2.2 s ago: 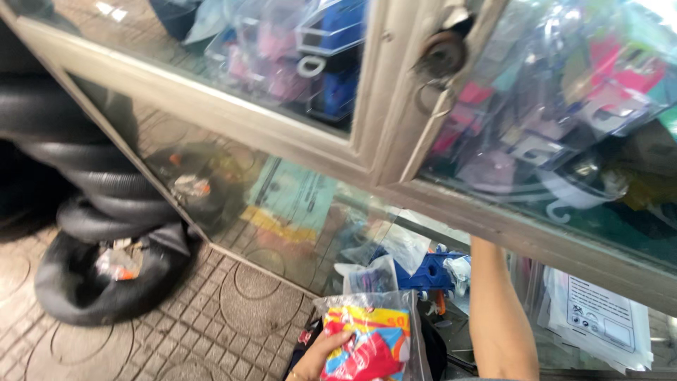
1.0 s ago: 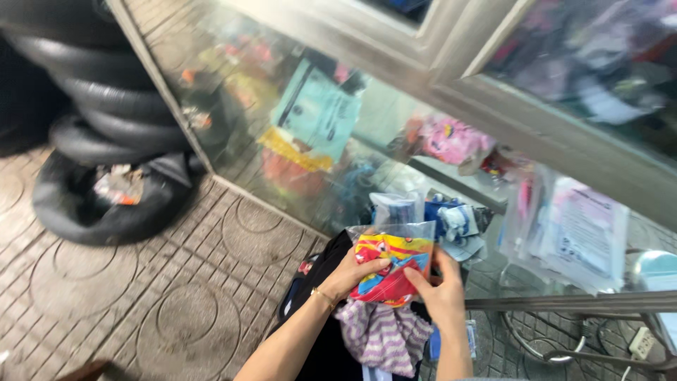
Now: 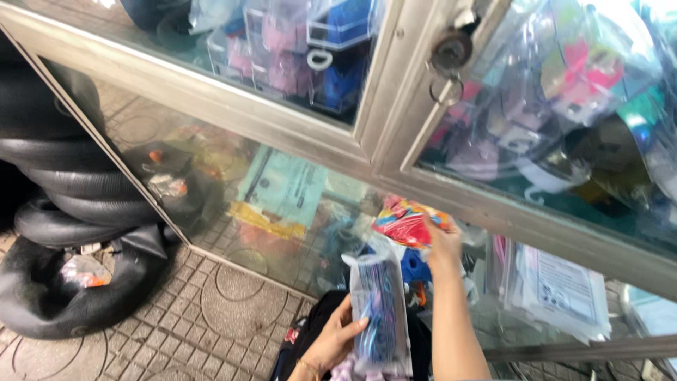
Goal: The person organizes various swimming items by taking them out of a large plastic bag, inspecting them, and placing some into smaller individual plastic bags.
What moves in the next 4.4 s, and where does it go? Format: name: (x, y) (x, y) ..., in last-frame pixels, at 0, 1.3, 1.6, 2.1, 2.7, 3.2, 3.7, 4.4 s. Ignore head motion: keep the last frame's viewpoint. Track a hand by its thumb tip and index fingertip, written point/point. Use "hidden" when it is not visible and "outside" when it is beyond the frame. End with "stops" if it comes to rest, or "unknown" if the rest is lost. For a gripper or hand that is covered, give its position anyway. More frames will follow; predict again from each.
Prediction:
red and yellow printed packet: (413, 224) (423, 214) hidden hidden hidden (446, 215) hidden hidden
clear packet of blue goggles: (378, 307) (375, 307) (376, 307) (373, 304) (372, 300) (398, 317) (418, 205) hidden
left hand: (367, 321)/(370, 292) (362, 315)/(366, 290) (363, 313)/(368, 290) (362, 312)/(365, 289) (364, 310)/(364, 287) (392, 339)/(390, 300) (370, 351)/(370, 326) (365, 350)/(369, 335)
right hand: (428, 211)/(432, 203) (473, 186)/(477, 181) (524, 160)/(531, 156) (446, 155)/(455, 149) (418, 202)/(426, 190) (405, 348)/(404, 328) (448, 193)/(444, 186) (436, 168)/(438, 167)

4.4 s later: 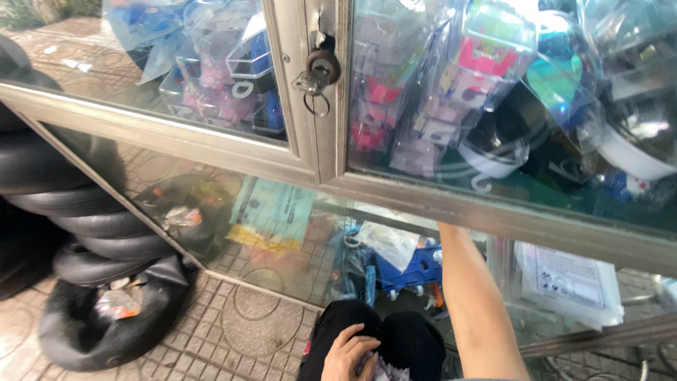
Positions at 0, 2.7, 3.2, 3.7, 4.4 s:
large translucent plastic bag of swimwear: hidden hidden (335, 250) (373, 267) (362, 262)
right hand: (435, 171)/(438, 170) (351, 149)/(349, 145) (362, 227)/(360, 221) (412, 294)/(410, 294) (375, 290)/(369, 287)

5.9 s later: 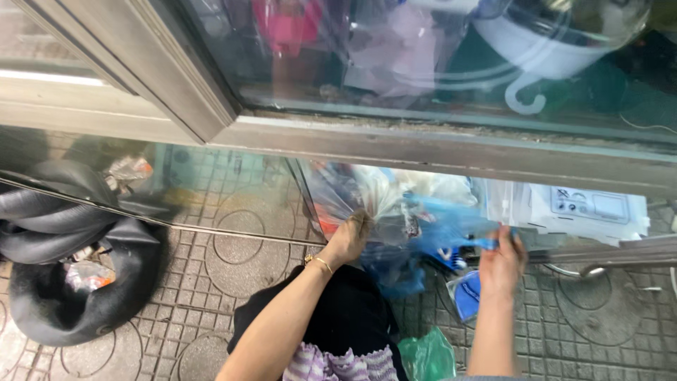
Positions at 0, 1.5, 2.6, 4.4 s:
large translucent plastic bag of swimwear: (354, 201) (342, 206) (344, 214) outside
blue plastic bag: (434, 235) (436, 203) (454, 223) (454, 223)
left hand: (367, 227)/(367, 223) (348, 199)/(349, 203) (344, 218)/(341, 217) outside
right hand: (507, 230)/(506, 230) (469, 215)/(475, 213) (395, 212)/(410, 203) outside

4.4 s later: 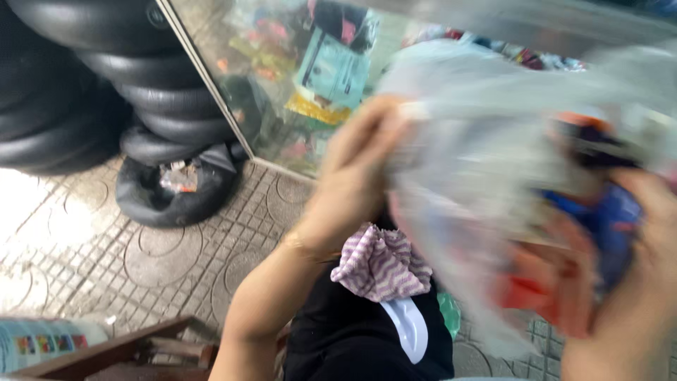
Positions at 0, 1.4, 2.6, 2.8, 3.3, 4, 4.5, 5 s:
large translucent plastic bag of swimwear: (518, 201) (367, 207) (400, 206) stops
frosted zip pouch with red and blue swimwear: (603, 228) (425, 194) (438, 223) (441, 219) (451, 190) (434, 187) (434, 176) (447, 133)
left hand: (397, 129)/(412, 121) (300, 232)/(303, 227) (427, 246)/(431, 216) (431, 219)/(412, 174) (421, 204)/(396, 177) (380, 168)/(378, 157) (292, 148)/(279, 137) (349, 189)/(322, 144)
right hand: (625, 192)/(635, 187) (386, 181)/(400, 158) (469, 234)/(469, 200) (488, 205)/(490, 198) (540, 170)/(541, 162) (514, 172)/(514, 157) (445, 215)/(449, 201) (470, 198)/(476, 176)

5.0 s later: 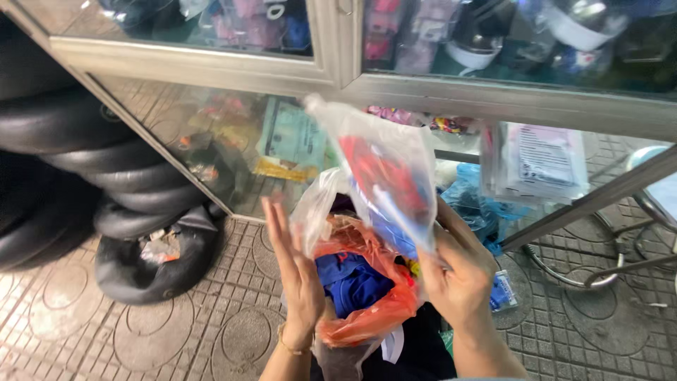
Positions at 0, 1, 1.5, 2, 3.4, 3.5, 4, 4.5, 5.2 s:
purple and white striped cloth: hidden hidden (547, 274) (329, 249) (371, 240) (338, 265) (335, 255) (334, 254) (361, 214)
frosted zip pouch with red and blue swimwear: (383, 180) (343, 239) (358, 236) (358, 227) (363, 255) (348, 235) (347, 239) (347, 238) (351, 259)
left hand: (303, 256)/(268, 211) (299, 242)/(318, 223) (317, 238)/(339, 217) (310, 280)/(302, 250) (321, 276)/(338, 256) (331, 273)/(332, 251) (319, 264)/(334, 250) (323, 266)/(336, 253) (329, 271)/(340, 256)
right hand: (419, 236)/(418, 216) (407, 301)/(409, 294) (488, 275)/(502, 254) (301, 288)/(294, 257) (358, 246)/(355, 225) (323, 287)/(320, 264) (319, 275)/(312, 252) (317, 274)/(310, 253) (351, 223)/(348, 199)

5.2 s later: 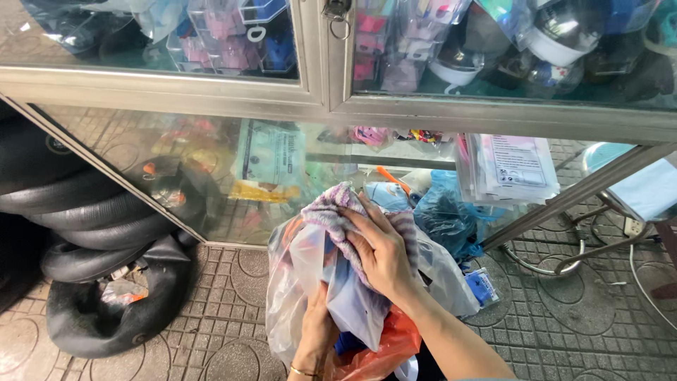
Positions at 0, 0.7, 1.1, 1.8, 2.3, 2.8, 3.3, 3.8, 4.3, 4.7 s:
purple and white striped cloth: (358, 228) (327, 287) (325, 285) (407, 277) (421, 265) (413, 259) (342, 275) (343, 283) (341, 279) (329, 299)
frosted zip pouch with red and blue swimwear: (344, 270) (335, 257) (332, 260) (326, 272) (355, 296) (357, 287) (359, 266) (355, 254) (361, 248) (353, 248)
left hand: (323, 285)/(332, 267) (318, 283)/(333, 268) (314, 290)/(328, 273) (283, 290)/(301, 259) (257, 295)/(309, 262) (313, 272)/(323, 274) (314, 273)/(325, 255) (312, 277)/(331, 258) (307, 273)/(328, 251) (296, 282)/(321, 260)
right hand: (348, 238)/(343, 214) (313, 317)/(302, 298) (316, 305)/(309, 284) (424, 267)/(390, 242) (411, 283)/(410, 239) (408, 275)/(406, 234) (313, 316)/(311, 271) (319, 309)/(316, 284) (334, 297)/(318, 272) (317, 326)/(311, 298)

